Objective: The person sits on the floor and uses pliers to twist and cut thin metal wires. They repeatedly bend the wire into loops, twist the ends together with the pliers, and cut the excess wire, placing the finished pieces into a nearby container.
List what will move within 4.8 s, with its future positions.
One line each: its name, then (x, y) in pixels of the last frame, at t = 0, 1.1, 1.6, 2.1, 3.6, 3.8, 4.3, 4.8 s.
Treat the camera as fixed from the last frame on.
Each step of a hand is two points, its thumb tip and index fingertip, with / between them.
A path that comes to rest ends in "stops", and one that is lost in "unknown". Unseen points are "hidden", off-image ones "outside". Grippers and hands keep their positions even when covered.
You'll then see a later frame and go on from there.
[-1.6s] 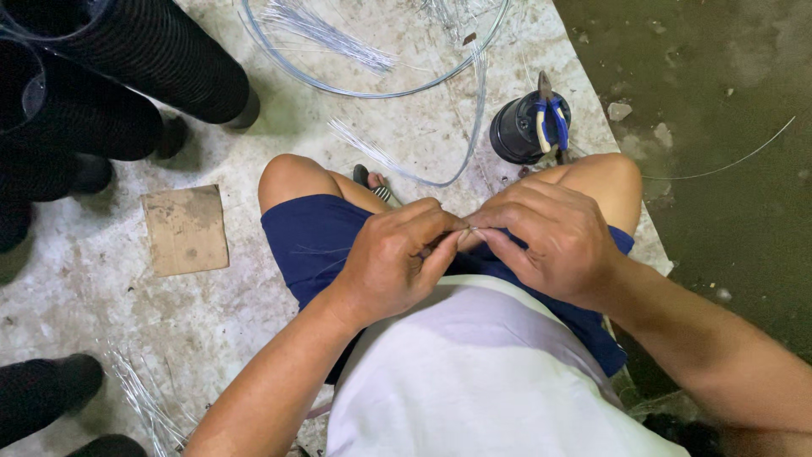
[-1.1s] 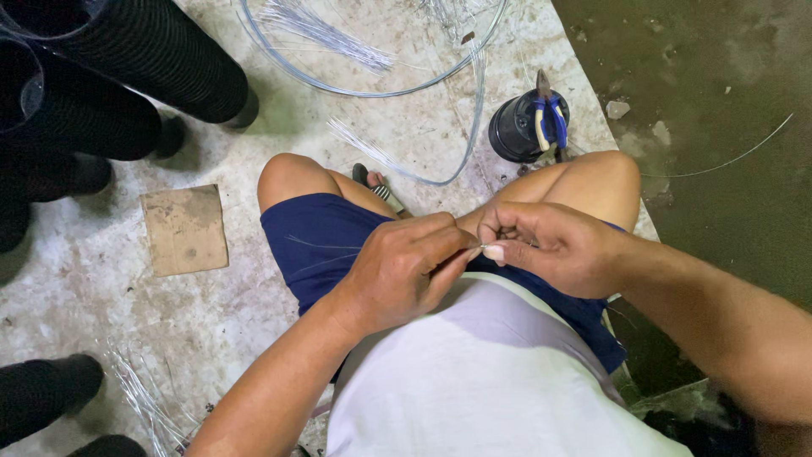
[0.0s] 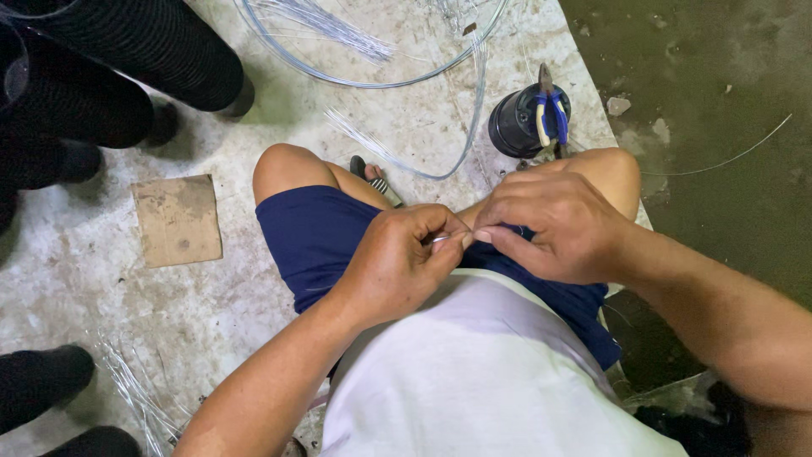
pliers with blue and cream handles: (549, 107) (549, 107) (549, 107) (549, 107) (491, 207) (489, 212) (487, 218) (486, 220)
twisted bunch of thin wires with hooked end: (469, 232) (470, 231) (495, 200) (444, 147) (512, 87) (510, 90) (509, 100) (511, 108)
left hand: (460, 240)/(456, 241) (458, 244)/(455, 238) (439, 212)/(448, 184) (454, 172)/(454, 169) (427, 186)/(438, 188) (429, 190)/(441, 192) (429, 194)/(440, 198) (430, 198)/(442, 201)
right hand: (485, 236)/(487, 227) (499, 234)/(493, 230) (525, 222)/(527, 231) (465, 203)/(474, 189) (490, 233)/(486, 222) (486, 234)/(485, 218) (484, 237)/(486, 217) (483, 239)/(482, 224)

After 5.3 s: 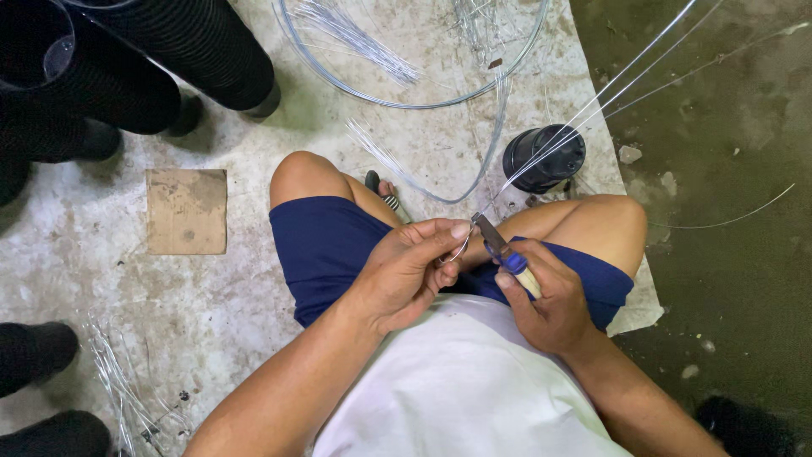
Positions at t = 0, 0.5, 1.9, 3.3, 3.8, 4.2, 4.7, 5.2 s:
twisted bunch of thin wires with hooked end: (543, 152) (549, 164) (529, 163) (541, 165) (534, 153) (525, 154) (543, 172) (542, 169)
left hand: (458, 228)/(467, 235) (462, 234)/(464, 225) (457, 231)/(456, 218) (460, 225)/(463, 224) (458, 226)/(457, 220) (458, 227)/(456, 221) (462, 227)/(468, 231) (462, 226)/(474, 232)

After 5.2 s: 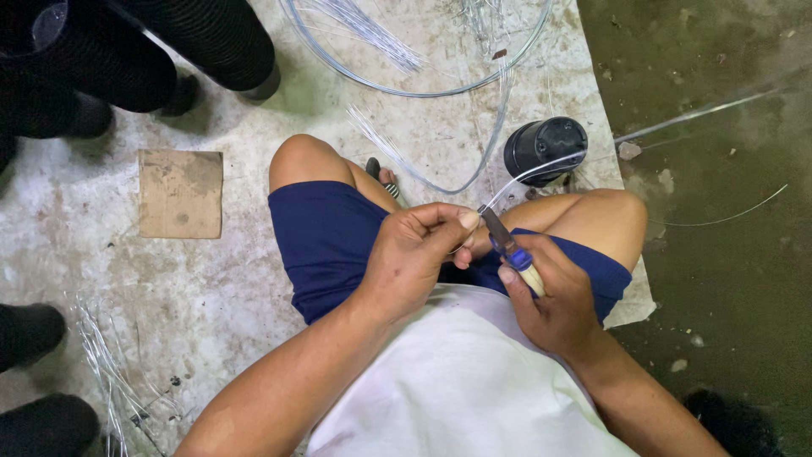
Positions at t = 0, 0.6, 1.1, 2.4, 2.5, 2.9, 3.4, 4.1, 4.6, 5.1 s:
pliers with blue and cream handles: (515, 255) (515, 236) (565, 162) (572, 141) stops
twisted bunch of thin wires with hooked end: (552, 163) (543, 140) (493, 148) (552, 181) (553, 182) (550, 176) (543, 182) (504, 171) (499, 163) (534, 2)
left hand: (469, 218)/(480, 225) (465, 217)/(474, 217) (464, 224)/(467, 223) (474, 239)/(476, 231) (474, 239)/(475, 230) (474, 240)/(478, 227) (466, 244)/(471, 235) (461, 224)/(471, 235) (440, 237)/(445, 233) (429, 243)/(431, 239)
right hand: (505, 268)/(508, 250) (510, 255)/(503, 249) (555, 172)/(569, 170) (488, 229)/(483, 227) (488, 228)/(483, 228) (489, 223)/(483, 225) (516, 198)/(507, 202) (481, 205)/(475, 207) (493, 190)/(490, 193) (541, 23)/(545, 25)

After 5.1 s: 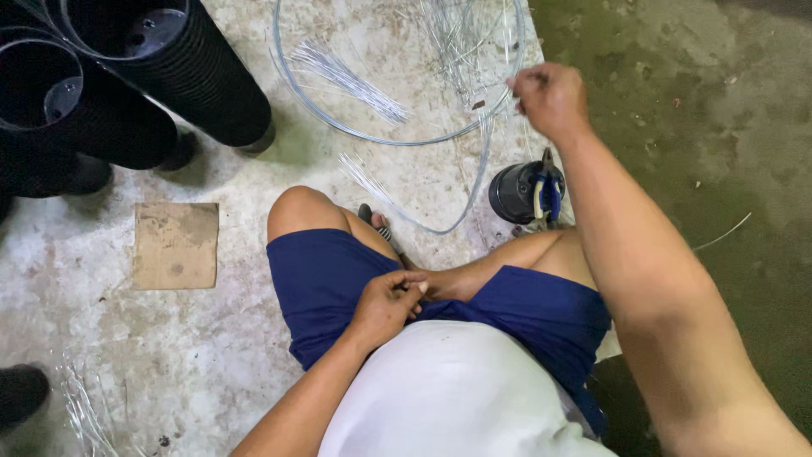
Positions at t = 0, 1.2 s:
left hand: (424, 287)/(426, 283) (489, 349)/(499, 308)
right hand: (515, 87)/(519, 88) (473, 418)/(474, 398)

